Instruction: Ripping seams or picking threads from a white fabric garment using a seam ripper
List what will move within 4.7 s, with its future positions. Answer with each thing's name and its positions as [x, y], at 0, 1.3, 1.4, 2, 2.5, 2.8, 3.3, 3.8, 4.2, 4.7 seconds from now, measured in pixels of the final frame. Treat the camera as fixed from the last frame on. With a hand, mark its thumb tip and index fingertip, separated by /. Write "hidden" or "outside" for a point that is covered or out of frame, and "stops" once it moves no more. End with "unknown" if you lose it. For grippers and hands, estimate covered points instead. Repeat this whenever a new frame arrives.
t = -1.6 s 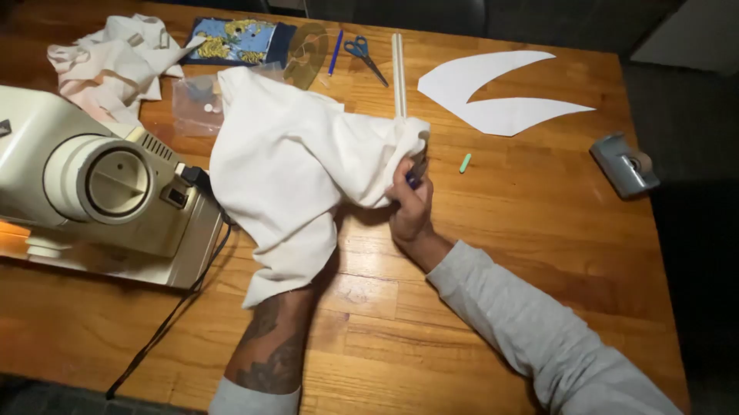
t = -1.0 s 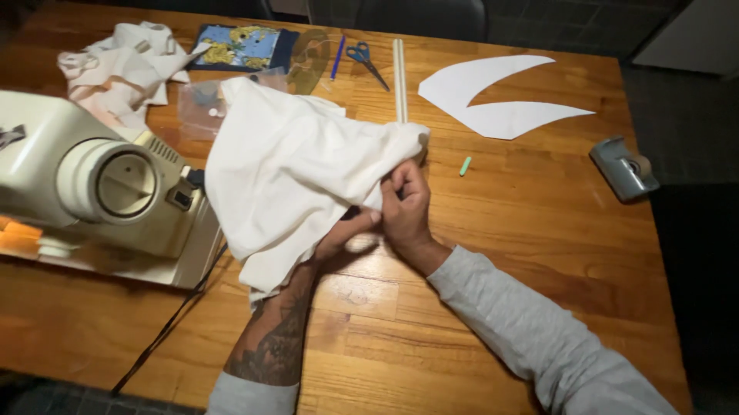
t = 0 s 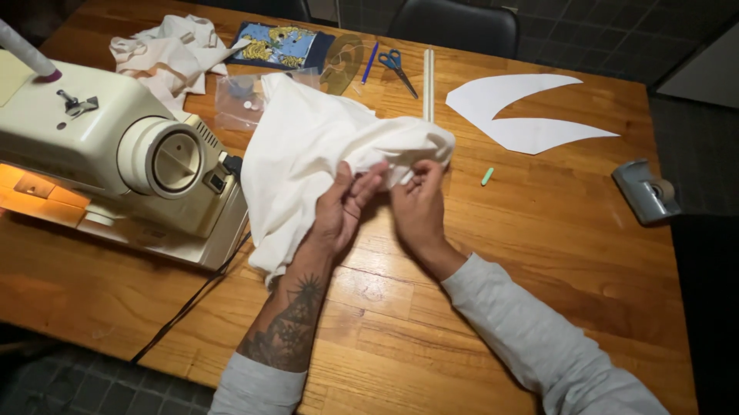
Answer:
white fabric garment: [321, 154] [318, 144] [317, 143] [318, 157] [320, 170] [323, 154] stops
left hand: [347, 162]/[374, 162] [315, 154]/[325, 150] [317, 154]/[329, 152] [356, 164]/[388, 158] [355, 178]/[388, 183] [358, 165]/[384, 182] [360, 162]/[385, 174] [356, 162]/[389, 173] [361, 155]/[397, 165] [362, 156]/[399, 171]
right hand: [399, 185]/[417, 166] [387, 235]/[384, 200] [388, 239]/[385, 205] [381, 184]/[370, 199] [389, 191]/[379, 222] [386, 186]/[378, 212] stops

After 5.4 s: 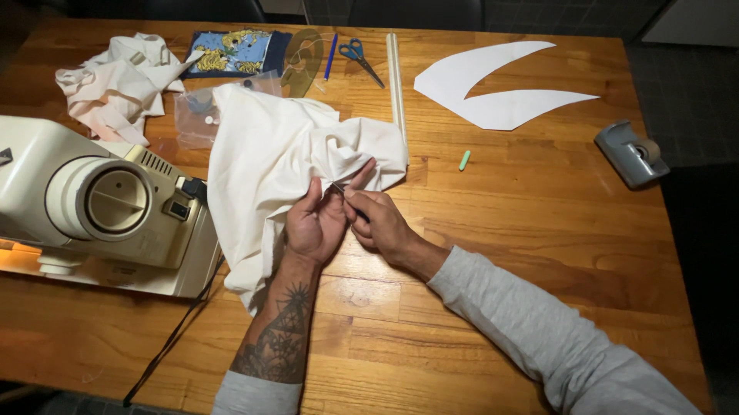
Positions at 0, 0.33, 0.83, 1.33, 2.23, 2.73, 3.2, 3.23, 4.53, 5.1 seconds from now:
blue-handled thread snips (seam ripper): [353, 204] [353, 204] [353, 202] [353, 203] hidden hidden hidden hidden [385, 259] [376, 264]
left hand: [311, 161]/[359, 175] [312, 162]/[358, 173] [311, 165]/[356, 173] [311, 164]/[360, 170] [342, 185]/[366, 182] [277, 191]/[289, 170] [319, 197]/[330, 186] [326, 198]/[337, 187] [351, 220]/[366, 222] [351, 224]/[370, 255]
right hand: [349, 192]/[348, 217] [349, 191]/[348, 216] [350, 189]/[349, 215] [350, 190]/[350, 216] [357, 161]/[362, 191] [367, 166]/[376, 188] [356, 187]/[368, 208] [356, 188]/[368, 209] [390, 239]/[366, 261] [380, 245]/[361, 275]

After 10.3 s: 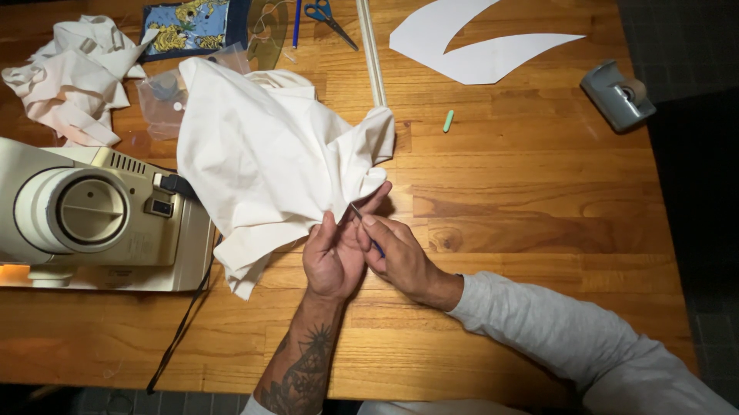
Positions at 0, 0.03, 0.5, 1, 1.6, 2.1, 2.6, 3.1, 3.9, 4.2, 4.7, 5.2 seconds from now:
blue-handled thread snips (seam ripper): [369, 232] [369, 232] [383, 219] [393, 184] [381, 198] [382, 193] [371, 232] [368, 222] [363, 217] [363, 215] stops
left hand: [330, 209]/[355, 247] [330, 209]/[355, 247] [327, 210]/[337, 238] [328, 207]/[340, 224] [345, 206]/[347, 195] [336, 204]/[335, 189] [337, 205]/[344, 187] [345, 199]/[357, 190] stops
right hand: [369, 217]/[361, 248] [369, 217]/[361, 248] [359, 217]/[364, 210] [374, 188]/[375, 182] [363, 202]/[365, 203] [368, 197]/[373, 191] [373, 211]/[364, 248] [371, 205]/[366, 240] stops

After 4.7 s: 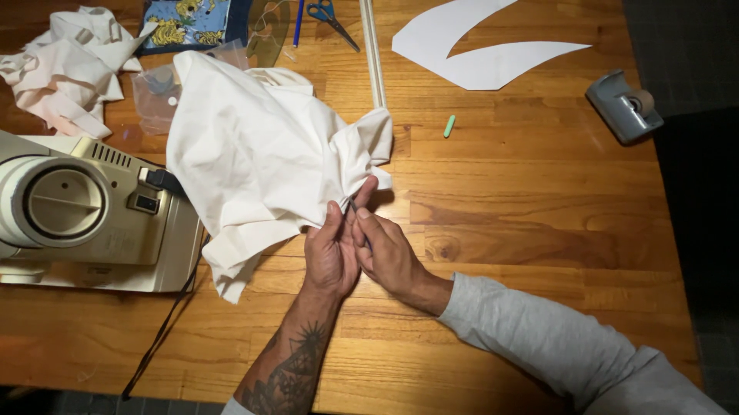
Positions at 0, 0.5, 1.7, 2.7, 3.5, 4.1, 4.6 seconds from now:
left hand: [335, 202]/[355, 190] [334, 205]/[355, 191] [328, 202]/[364, 183] stops

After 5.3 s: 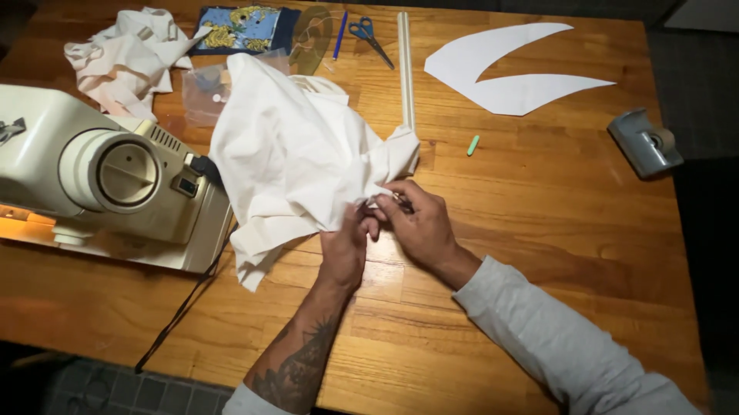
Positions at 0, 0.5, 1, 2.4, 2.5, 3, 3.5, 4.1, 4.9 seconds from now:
blue-handled thread snips (seam ripper): [398, 202] [413, 206] hidden [378, 201] stops
left hand: [362, 203]/[374, 207] [362, 189]/[382, 220] [343, 188]/[376, 180] [353, 189]/[369, 202] [350, 185]/[369, 197] [352, 189]/[371, 186] [351, 193]/[375, 181] [353, 193]/[379, 176] [349, 190]/[384, 172]
right hand: [381, 198]/[382, 190] [396, 190]/[395, 189] [378, 219]/[368, 205] [381, 213]/[377, 233] [383, 204]/[377, 232] stops

